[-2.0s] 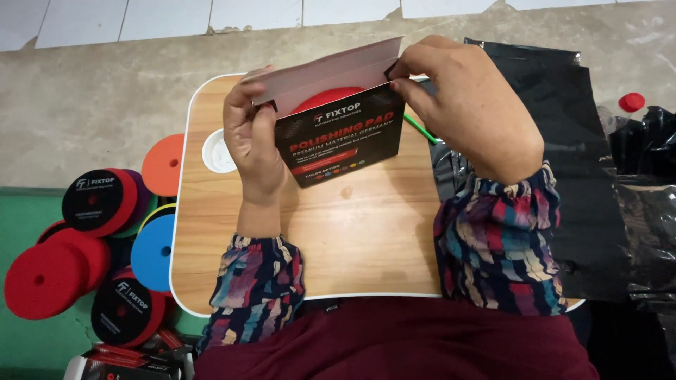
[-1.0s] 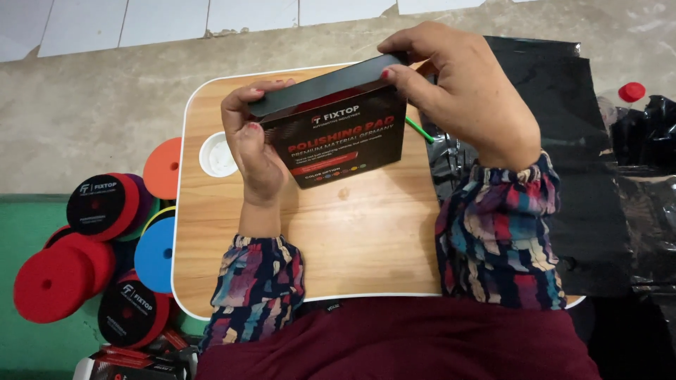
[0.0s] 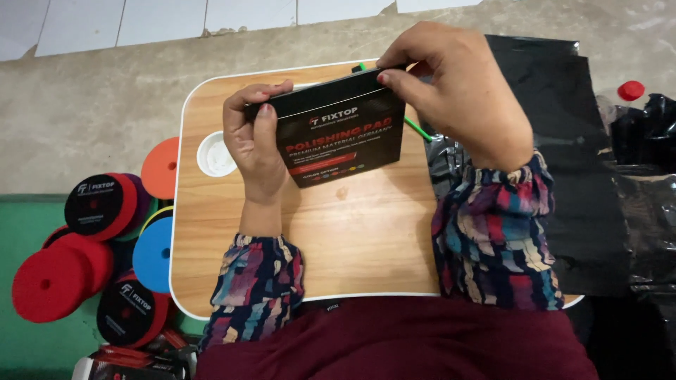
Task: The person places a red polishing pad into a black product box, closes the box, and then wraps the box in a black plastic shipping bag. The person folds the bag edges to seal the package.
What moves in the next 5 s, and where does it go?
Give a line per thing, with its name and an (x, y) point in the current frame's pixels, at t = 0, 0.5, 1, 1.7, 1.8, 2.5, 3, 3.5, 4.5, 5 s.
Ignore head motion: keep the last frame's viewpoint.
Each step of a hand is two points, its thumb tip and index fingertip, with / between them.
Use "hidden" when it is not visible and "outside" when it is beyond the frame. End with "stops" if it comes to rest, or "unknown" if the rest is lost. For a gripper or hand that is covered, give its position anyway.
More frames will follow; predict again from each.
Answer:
black FIXTOP polishing pad box: (338, 129) (329, 133) (329, 134) (332, 132) (332, 133) (327, 155) (332, 175) (339, 170) (360, 181) (350, 196)
black plastic shipping bag: (560, 148) (560, 148) (560, 148) (560, 148) (560, 148) (560, 148) (560, 148) (560, 148) (552, 158) (321, 124)
left hand: (266, 107)/(262, 101) (288, 119)/(264, 106) (293, 115)/(268, 111) (294, 116)/(276, 121) (292, 112)/(276, 119) (279, 140)/(233, 112) (323, 149)/(314, 116) (340, 148)/(330, 119) (368, 160)/(351, 119) (253, 120)/(224, 92)
right hand: (386, 73)/(384, 72) (388, 74)/(381, 74) (382, 96)/(376, 83) (383, 93)/(382, 89) (382, 92)/(381, 88) (382, 118)/(370, 82) (336, 147)/(335, 116) (354, 135)/(349, 114) (483, 82)/(484, 80) (340, 145)/(346, 127)

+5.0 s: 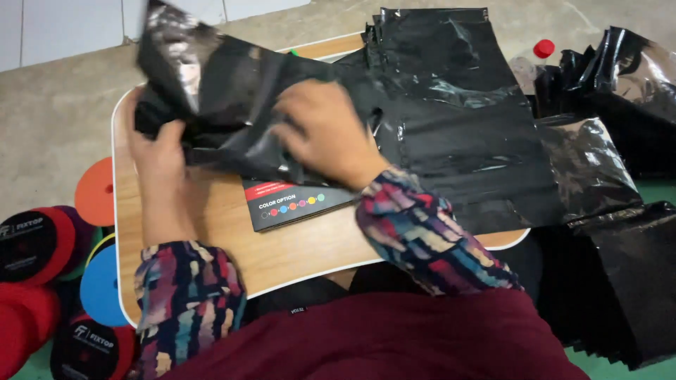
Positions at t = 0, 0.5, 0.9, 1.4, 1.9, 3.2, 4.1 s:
black FIXTOP polishing pad box: (301, 190) (301, 190) (301, 190) (301, 190) (301, 190) (290, 182) (392, 79)
black plastic shipping bag: (248, 106) (218, 111) (205, 117) (198, 117) (201, 109) (204, 112) (198, 127)
left hand: (182, 117)/(144, 91) (181, 121)/(137, 91) (232, 126)/(221, 106) (228, 125)/(219, 108) (227, 125)/(218, 108) (235, 126)/(217, 108) (274, 150)/(263, 145)
right hand: (277, 127)/(281, 108) (318, 103)/(321, 90) (319, 101)/(315, 82) (332, 118)/(319, 82) (312, 126)/(323, 75) (303, 177)/(298, 119) (437, 58)/(439, 38)

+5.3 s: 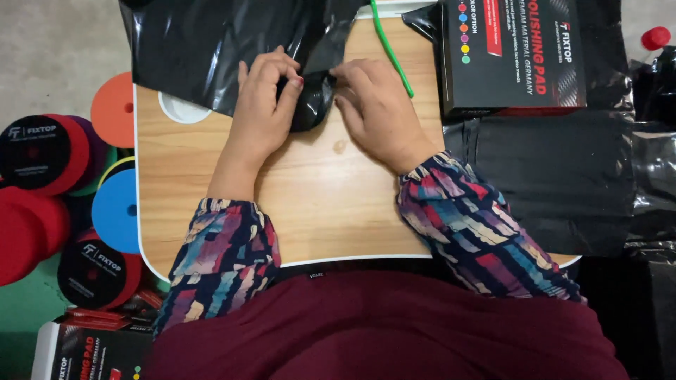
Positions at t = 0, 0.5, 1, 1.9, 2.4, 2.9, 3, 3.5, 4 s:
black plastic shipping bag: (238, 47) (256, 47) (251, 44) (256, 41) (295, 42) (299, 41) (297, 41) (299, 43) (317, 44)
left hand: (296, 80)/(297, 83) (315, 86)/(316, 90) (314, 90)/(308, 83) (303, 91)/(293, 74) (318, 93)/(302, 77) (313, 88)/(298, 75) (314, 88)/(299, 76) (320, 92)/(305, 85) (292, 93)/(285, 80)
right hand: (341, 94)/(335, 73) (334, 87)/(348, 61) (337, 87)/(354, 58) (338, 83)/(333, 77) (329, 90)/(334, 101) (321, 92)/(328, 96) (326, 90)/(328, 96) (340, 91)/(345, 101) (349, 86)/(357, 86)

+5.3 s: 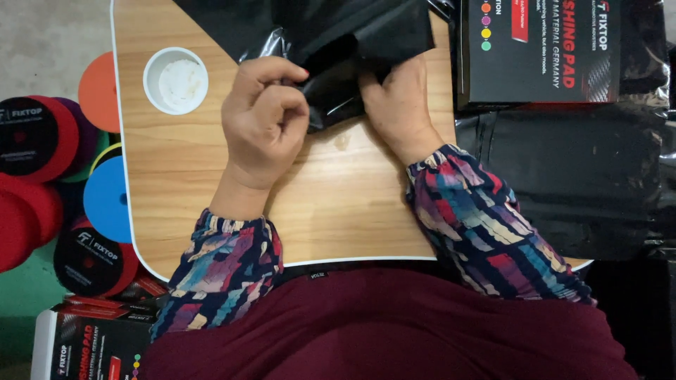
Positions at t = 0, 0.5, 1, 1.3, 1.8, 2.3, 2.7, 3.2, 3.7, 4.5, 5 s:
black FIXTOP polishing pad box: (541, 47) (541, 47) (541, 47) (541, 47) (541, 47) (541, 47) (544, 43) (541, 48) (442, 124) (435, 124) (433, 120)
black plastic shipping bag: (312, 30) (255, 39) (230, 81) (225, 71) (227, 69) (232, 80) (235, 86) (238, 95) (227, 106) (232, 125) (246, 132)
left hand: (290, 93)/(299, 112) (319, 111)/(315, 109) (322, 95)/(324, 87) (308, 86)/(306, 78) (311, 86)/(295, 73) (321, 93)/(316, 81) (326, 86)/(321, 76) (324, 89)/(324, 81) (321, 97)/(323, 87) (351, 127)/(356, 114) (360, 159)/(353, 118)
right hand: (364, 64)/(371, 43) (328, 117)/(343, 79) (341, 79)/(345, 19) (322, 88)/(325, 72) (307, 104)/(313, 67) (358, 97)/(356, 87) (553, 75)/(616, 31) (593, 61)/(622, 33) (503, 158)/(513, 100) (487, 154)/(493, 105) (473, 147)/(490, 104)

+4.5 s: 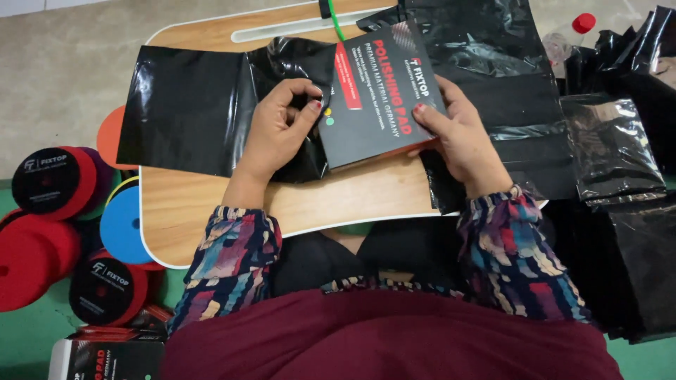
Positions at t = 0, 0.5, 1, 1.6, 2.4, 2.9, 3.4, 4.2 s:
black FIXTOP polishing pad box: (380, 97) (380, 96) (367, 95) (362, 98) (367, 98) (367, 99) (367, 100) (357, 101)
black plastic shipping bag: (227, 109) (238, 116) (233, 123) (233, 128) (238, 123) (234, 119) (234, 118) (234, 148)
left hand: (315, 103)/(318, 94) (327, 129)/(318, 100) (314, 127)/(309, 101) (308, 137)/(303, 104) (304, 159)/(303, 153) (291, 163)/(294, 165) (294, 158)/(300, 155) (334, 167)/(334, 161)
right hand: (417, 105)/(421, 78) (410, 106)/(420, 79) (408, 105)/(428, 68) (403, 108)/(420, 71) (407, 109)/(423, 74) (407, 109)/(424, 74) (408, 109)/(425, 74) (398, 107)/(412, 73)

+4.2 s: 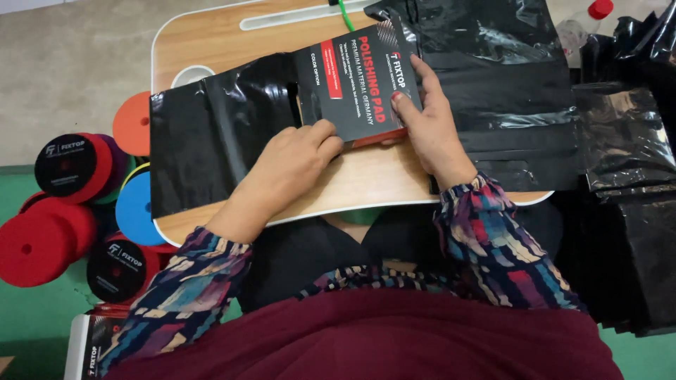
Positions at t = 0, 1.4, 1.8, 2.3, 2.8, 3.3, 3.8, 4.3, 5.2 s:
black FIXTOP polishing pad box: (357, 87) (339, 123) (328, 139) (330, 164) (328, 181) (311, 157) (309, 145) (312, 138) (311, 140)
black plastic shipping bag: (235, 132) (224, 112) (217, 86) (226, 88) (230, 94) (256, 65) (256, 51) (262, 43) (279, 46)
left hand: (333, 154)/(333, 147) (301, 65)/(299, 57) (314, 77)/(311, 78) (337, 101)/(338, 99) (334, 127)/(322, 127) (251, 147)/(226, 117) (300, 223)/(238, 118) (313, 216)/(255, 115) (310, 201)/(248, 118)
right hand: (398, 94)/(413, 59) (361, 128)/(387, 94) (350, 148)/(394, 106) (358, 144)/(386, 129) (344, 150)/(338, 106) (341, 133)/(348, 89) (346, 124)/(357, 84) (347, 120)/(358, 75) (353, 119)/(370, 83)

